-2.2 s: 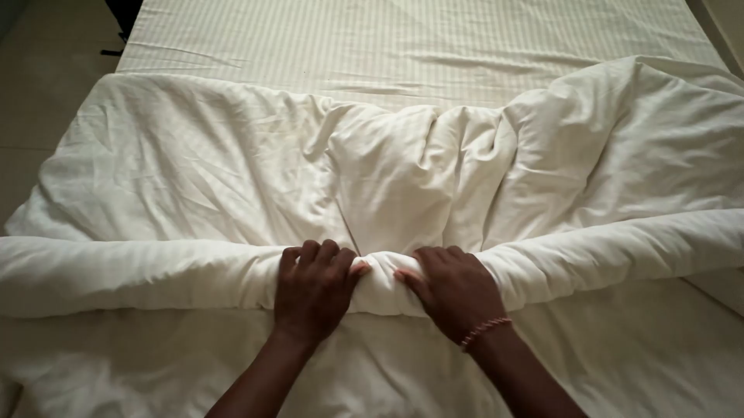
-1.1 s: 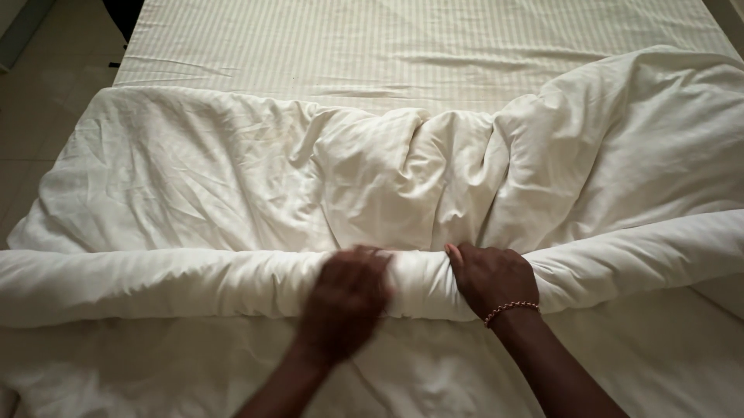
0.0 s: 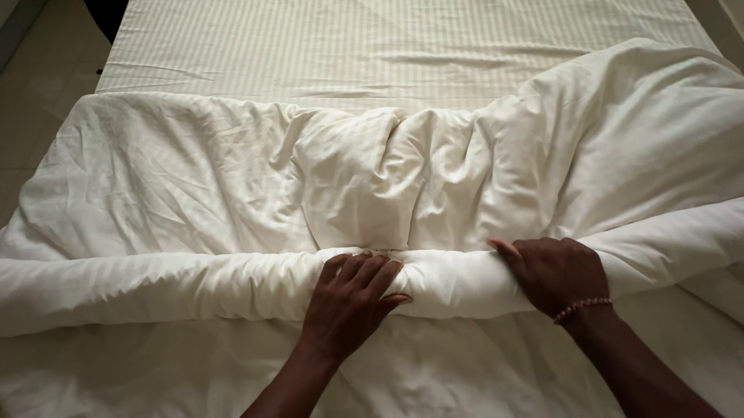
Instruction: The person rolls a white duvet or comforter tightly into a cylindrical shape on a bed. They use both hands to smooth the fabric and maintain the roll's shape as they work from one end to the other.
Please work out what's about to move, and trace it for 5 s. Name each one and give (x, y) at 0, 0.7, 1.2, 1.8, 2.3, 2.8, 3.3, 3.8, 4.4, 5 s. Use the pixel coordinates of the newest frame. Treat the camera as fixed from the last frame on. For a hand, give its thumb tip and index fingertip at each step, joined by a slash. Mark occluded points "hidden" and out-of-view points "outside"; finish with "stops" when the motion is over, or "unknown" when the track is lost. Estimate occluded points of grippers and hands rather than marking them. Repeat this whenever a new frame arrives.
left hand: (408, 297)/(393, 264) (472, 306)/(465, 250) (468, 300)/(456, 260) (468, 304)/(455, 259) (510, 306)/(509, 257) (508, 300)/(507, 256) (511, 300)/(511, 257) (554, 324)/(554, 249) (529, 295)/(545, 269) (557, 328)/(539, 277)
right hand: (515, 256)/(497, 239) (480, 232)/(503, 252) (525, 267)/(538, 252) (518, 241)/(535, 252) (525, 241)/(542, 253) (632, 281)/(622, 229) (655, 282)/(627, 257) (631, 270)/(607, 246) (658, 278)/(645, 230) (630, 284)/(606, 255)

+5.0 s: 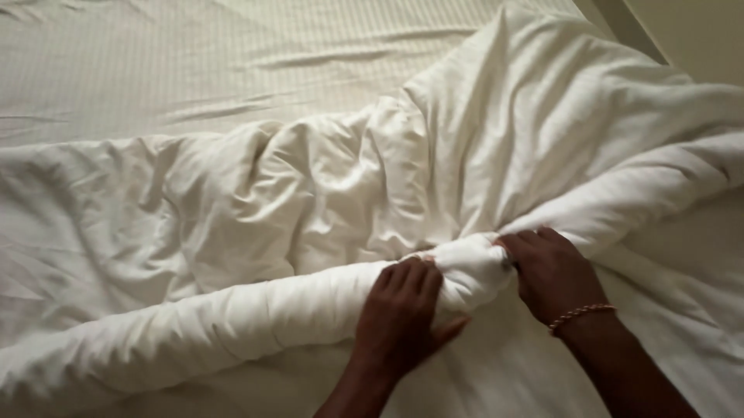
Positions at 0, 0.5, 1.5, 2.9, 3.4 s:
white duvet: (265, 240) (282, 231) (294, 237) (289, 240) (288, 240)
left hand: (459, 320)/(439, 274) (431, 301)/(439, 278) (421, 325)/(431, 297) (421, 323)/(431, 292) (421, 331)/(431, 294)
right hand: (520, 265)/(499, 241) (570, 256)/(555, 219) (563, 291)/(561, 239) (646, 284)/(624, 226) (651, 230)/(647, 224)

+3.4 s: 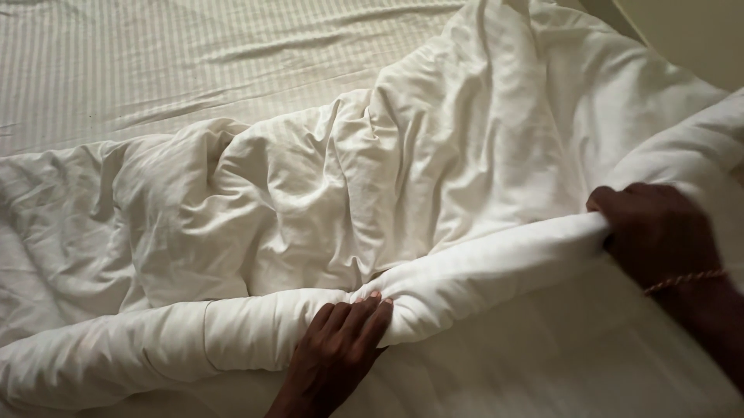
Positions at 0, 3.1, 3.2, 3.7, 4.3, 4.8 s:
left hand: (379, 339)/(385, 302) (403, 350)/(386, 291) (404, 352)/(384, 287) (427, 347)/(387, 274) (435, 318)/(400, 315) (432, 313)/(402, 291)

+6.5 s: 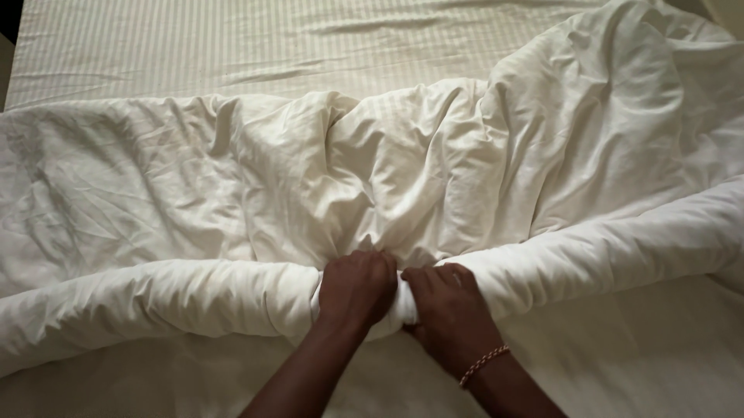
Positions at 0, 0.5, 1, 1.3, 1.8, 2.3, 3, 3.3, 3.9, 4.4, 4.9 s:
left hand: (386, 270)/(378, 280) (344, 263)/(324, 267) (317, 271)/(300, 293) (323, 267)/(313, 283) (323, 261)/(312, 270) (275, 259)/(260, 278) (267, 269)/(249, 274) (225, 289)/(211, 290) (216, 282)/(200, 297) (170, 300)/(161, 305) (161, 299)/(171, 284)
right hand: (404, 324)/(405, 281) (404, 317)/(409, 282) (405, 317)/(409, 281) (410, 332)/(400, 273) (356, 320)/(361, 275) (356, 318)/(363, 270) (358, 315)/(363, 269) (356, 314)/(362, 266) (363, 317)/(364, 268) stops

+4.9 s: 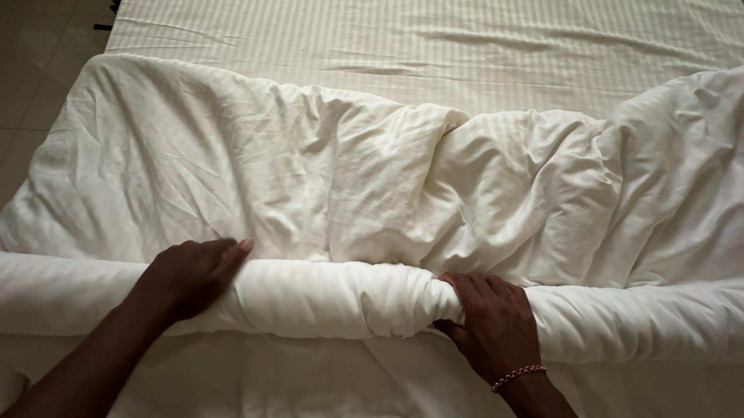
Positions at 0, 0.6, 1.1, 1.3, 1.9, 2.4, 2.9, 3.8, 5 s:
white duvet: (421, 228) (423, 223) (426, 225) (424, 223) (425, 221) (428, 225) (436, 233) (436, 228) (418, 232)
left hand: (231, 261)/(240, 247) (181, 268)/(194, 249) (191, 255)/(185, 262) (169, 249)/(163, 258) (100, 288)/(115, 257) (123, 267)/(121, 257) (263, 285)/(237, 257) (279, 255)/(264, 252) (185, 305)/(206, 266)
right hand: (435, 322)/(443, 274) (436, 320)/(443, 271) (436, 322)/(447, 273) (439, 321)/(446, 272) (439, 315)/(446, 268) (448, 315)/(453, 271) (450, 311)/(455, 276) (350, 316)/(362, 243) (358, 313)/(362, 283)

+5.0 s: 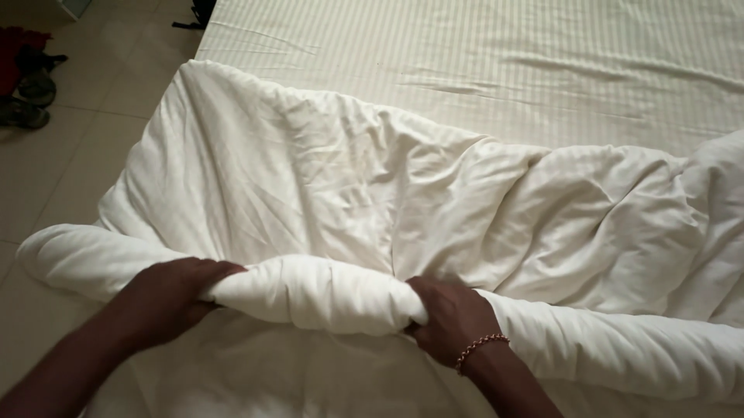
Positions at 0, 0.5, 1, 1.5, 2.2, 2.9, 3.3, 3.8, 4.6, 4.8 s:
white duvet: (467, 246) (472, 240) (468, 237) (465, 240) (449, 233) (466, 231) (465, 236) (468, 234) (463, 230) (456, 230)
left hand: (231, 304)/(252, 267) (213, 311)/(205, 246) (188, 308)/(181, 279) (256, 303)/(233, 238) (269, 257)/(257, 252) (282, 296)/(266, 229) (449, 337)/(439, 267) (445, 313)/(438, 270) (492, 345)/(482, 273) (480, 327)/(471, 284)
right hand: (402, 325)/(406, 294) (411, 304)/(414, 261) (412, 303)/(415, 260) (408, 302)/(418, 267) (416, 315)/(444, 274) (469, 250)/(485, 278) (469, 254)/(483, 274) (536, 306)/(542, 287) (532, 268)/(531, 273) (546, 282)/(546, 284)

